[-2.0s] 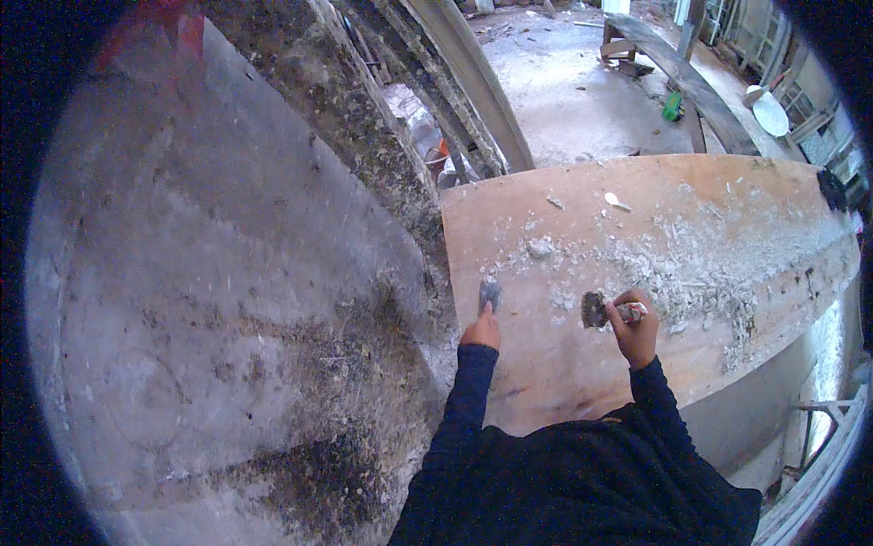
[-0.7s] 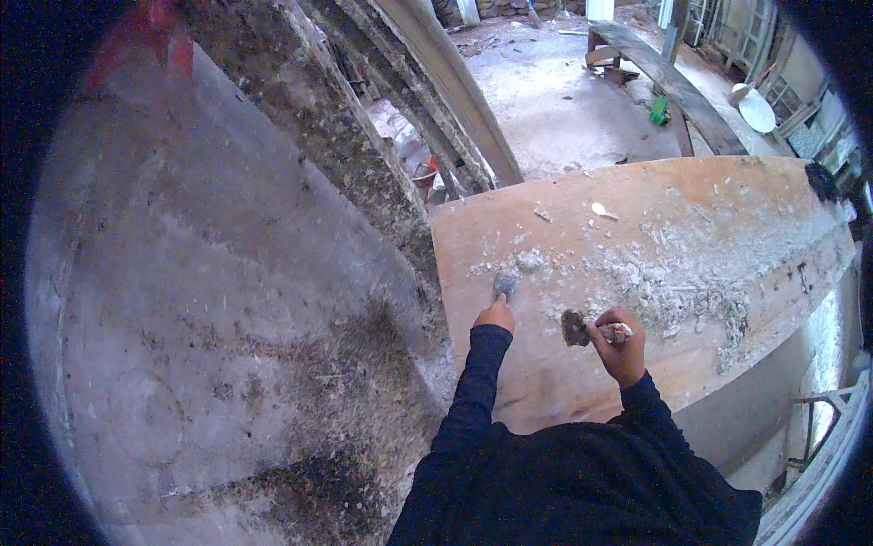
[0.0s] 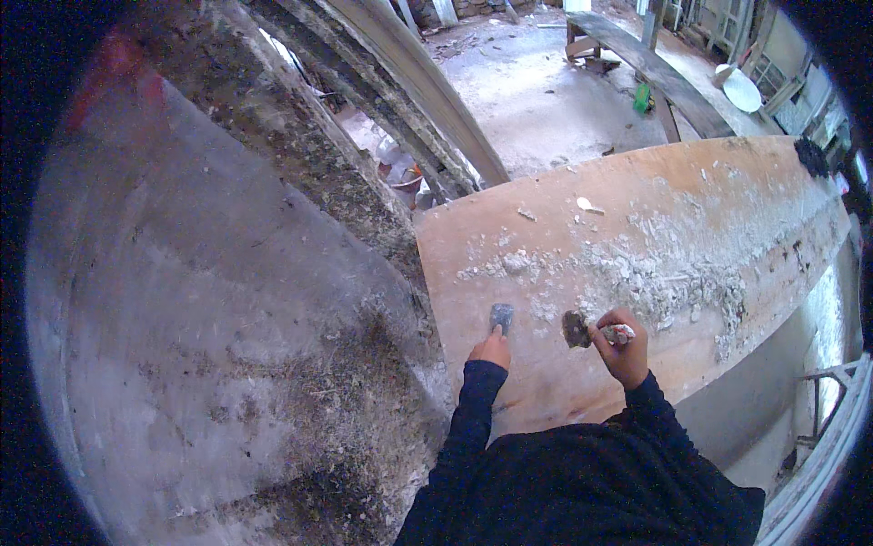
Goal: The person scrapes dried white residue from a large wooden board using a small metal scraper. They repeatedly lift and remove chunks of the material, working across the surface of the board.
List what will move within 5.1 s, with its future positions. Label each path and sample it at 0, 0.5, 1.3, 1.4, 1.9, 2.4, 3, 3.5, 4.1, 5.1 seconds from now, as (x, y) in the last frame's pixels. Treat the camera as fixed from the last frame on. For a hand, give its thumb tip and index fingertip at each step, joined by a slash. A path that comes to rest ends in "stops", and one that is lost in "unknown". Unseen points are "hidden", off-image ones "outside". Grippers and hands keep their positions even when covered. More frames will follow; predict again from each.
small metal scraper: (501, 319) (492, 274) (475, 297) (484, 311) (482, 344) (491, 392) (461, 382) (467, 379) (472, 385) (482, 323)
worn paintbrush: (589, 330) (580, 338) (565, 346) (574, 346) (528, 335) (514, 288) (481, 319) (569, 282) (536, 252) (569, 266)
left hand: (502, 334)/(497, 325) (499, 287)/(494, 276) (482, 316)/(477, 305) (484, 331)/(480, 320) (482, 364)/(477, 349) (486, 414)/(475, 392) (467, 408)/(448, 386) (471, 407)/(452, 385) (476, 409)/(460, 390) (491, 341)/(484, 325)
right hand: (593, 328)/(602, 329) (587, 333)/(597, 334) (570, 342)/(581, 340) (576, 343)/(587, 341) (528, 330)/(539, 327) (521, 279)/(527, 280) (489, 310)/(497, 311) (564, 279)/(572, 279) (540, 243)/(547, 245) (578, 256)/(585, 255)

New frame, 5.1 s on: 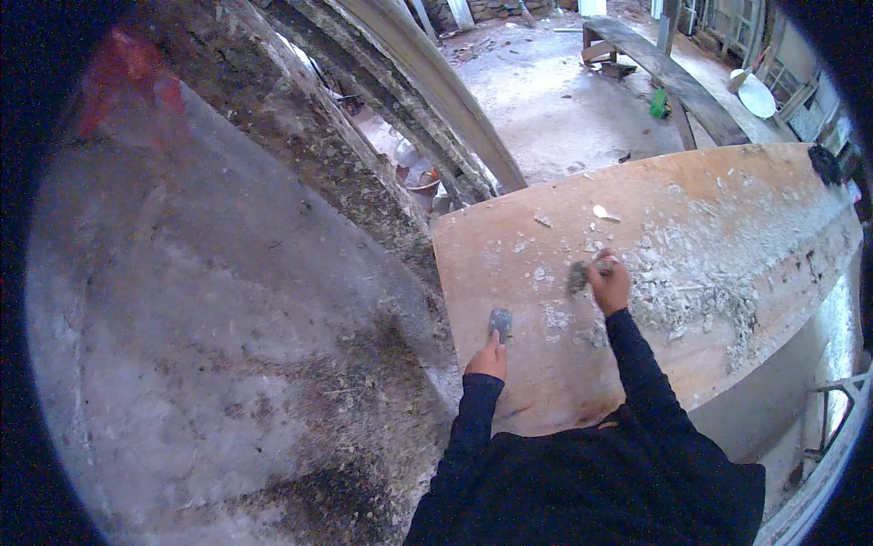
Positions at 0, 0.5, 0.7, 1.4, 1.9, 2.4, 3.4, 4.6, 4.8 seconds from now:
small metal scraper: (499, 326) (501, 285) (502, 297) (496, 289) (494, 290) (491, 276) (502, 256) (516, 263) (522, 281)
worn paintbrush: (588, 273) (638, 309) (635, 317) (623, 322) (625, 326) (618, 327) (615, 327) (613, 333) (611, 337)
left hand: (507, 344)/(501, 328) (506, 304)/(497, 290) (507, 314)/(498, 301) (501, 306)/(492, 297) (499, 305)/(490, 296) (497, 293)/(488, 284) (504, 274)/(499, 266) (519, 278)/(512, 271) (523, 292)/(517, 283)
right hand: (597, 263)/(604, 262) (643, 302)/(651, 305) (641, 313)/(648, 314) (629, 319)/(637, 321) (632, 321)/(639, 325) (623, 323)/(633, 328) (620, 323)/(630, 326) (616, 330)/(626, 332) (615, 333)/(626, 334)

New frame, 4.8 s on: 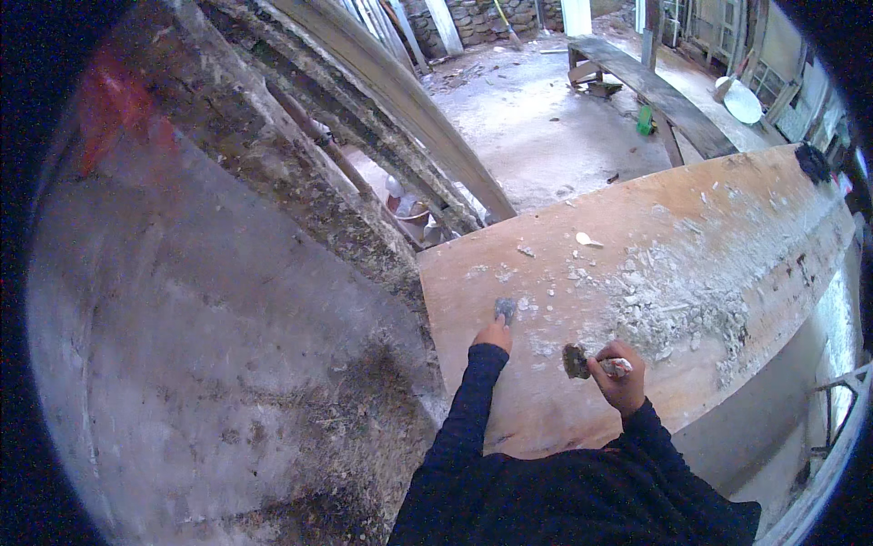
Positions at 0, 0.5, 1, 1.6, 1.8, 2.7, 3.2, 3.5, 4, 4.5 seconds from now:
small metal scraper: (503, 313) (506, 295) (506, 311) (499, 295) (491, 276) (504, 282) (507, 279) (510, 287) (506, 285) (502, 284)
worn paintbrush: (589, 364) (602, 361) (584, 362) (589, 362) (585, 364) (588, 361) (582, 359) (584, 359) (582, 362) (575, 354)
left hand: (504, 323)/(499, 314) (509, 311)/(503, 304) (507, 323)/(502, 314) (503, 312)/(496, 302) (497, 292)/(491, 283) (510, 301)/(502, 293) (515, 293)/(508, 285) (518, 304)/(511, 296) (513, 301)/(505, 294) (507, 301)/(500, 289)
right hand: (593, 360)/(604, 361) (604, 357)/(614, 358) (588, 359)/(597, 360) (593, 360)/(602, 361) (590, 361)/(599, 362) (590, 361)/(600, 361) (587, 357)/(597, 357) (589, 356)/(599, 357) (587, 360)/(597, 361) (580, 346)/(589, 346)

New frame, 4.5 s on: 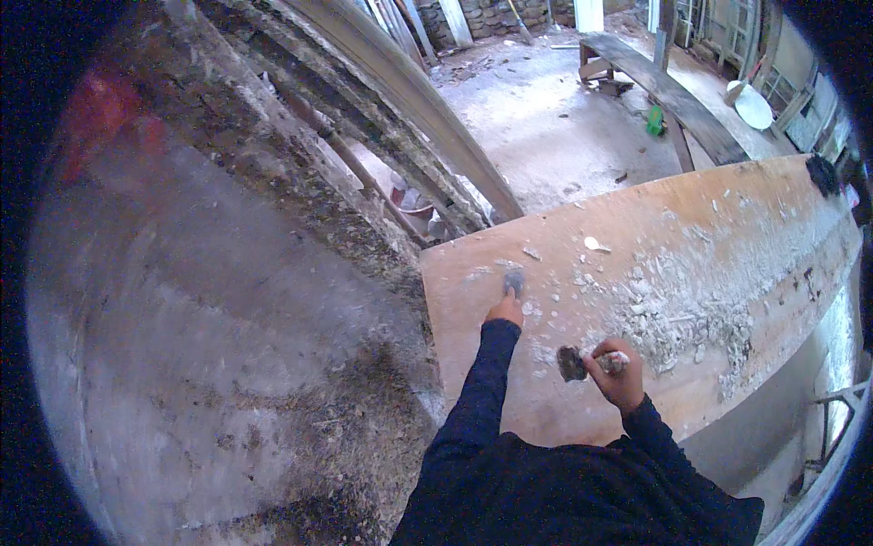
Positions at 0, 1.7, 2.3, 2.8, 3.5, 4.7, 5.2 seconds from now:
small metal scraper: (513, 284) (460, 400) (448, 403) (439, 409) (466, 420) (576, 417) (570, 393)
worn paintbrush: (584, 363) (632, 287) (518, 317) (516, 357) (650, 359) (671, 410) (658, 408)
left hand: (517, 301)/(511, 289) (467, 425)/(453, 415) (453, 429)/(437, 418) (449, 431)/(432, 419) (471, 446)/(457, 432) (579, 435)/(575, 416) (580, 417)/(575, 398)
right hand: (589, 356)/(599, 356) (635, 278)/(641, 277) (520, 310)/(526, 308) (522, 352)/(531, 350) (654, 355)/(658, 356) (673, 407)/(680, 408) (658, 409)/(667, 407)

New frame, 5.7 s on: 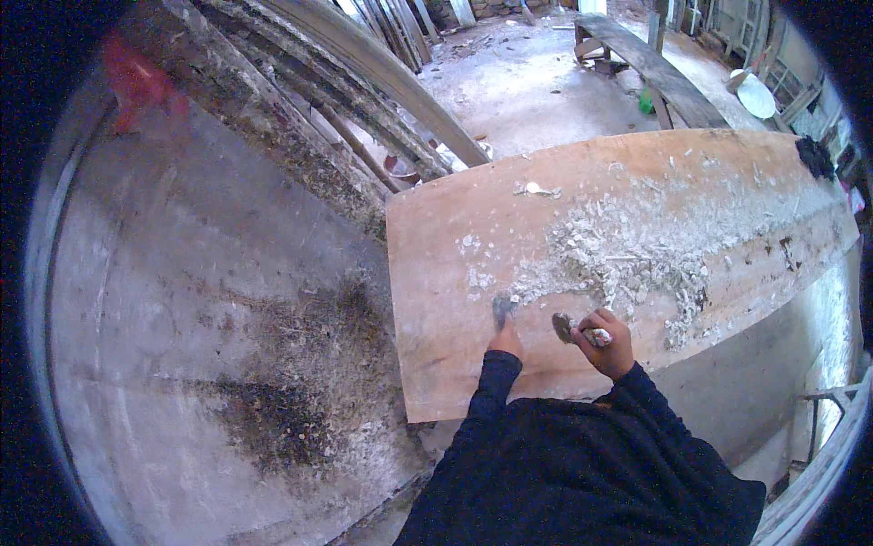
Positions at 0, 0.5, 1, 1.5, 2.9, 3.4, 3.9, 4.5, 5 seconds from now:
small metal scraper: (502, 313) (497, 300) (502, 324) (506, 315) (496, 309) (500, 317) (505, 325) (505, 313) (460, 355)
worn paintbrush: (576, 332) (581, 332) (559, 350) (544, 341) (529, 327) (529, 334) (533, 351) (525, 314) (492, 307)
left hand: (514, 334)/(508, 317) (507, 320)/(503, 306) (517, 355)/(499, 328) (514, 351)/(501, 320) (502, 338)/(497, 340) (503, 336)/(497, 341) (512, 352)/(507, 352) (510, 334)/(504, 322) (467, 377)/(451, 360)
right hand: (576, 332)/(585, 331) (582, 334)/(591, 333) (551, 347)/(548, 338) (515, 347)/(512, 328) (498, 333)/(502, 329) (499, 333)/(504, 327) (503, 348)/(507, 339) (510, 310)/(516, 309) (493, 291)/(497, 291)

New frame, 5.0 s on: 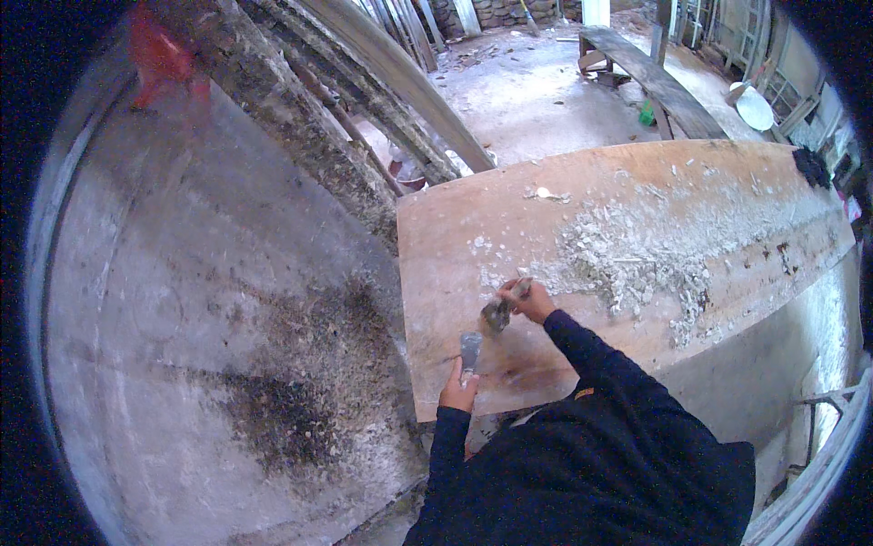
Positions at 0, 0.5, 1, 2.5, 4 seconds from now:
small metal scraper: (469, 355) (486, 338) (484, 303) stops
worn paintbrush: (503, 307) (551, 280) (555, 328) stops
left hand: (477, 377)/(460, 360) (487, 359)/(480, 346) (489, 325)/(486, 309) (495, 327)/(488, 311) (494, 333)/(487, 316)
right hand: (505, 291)/(508, 291) (555, 269)/(560, 271) (555, 320)/(559, 318) (551, 324)/(554, 322) (549, 324)/(552, 323)

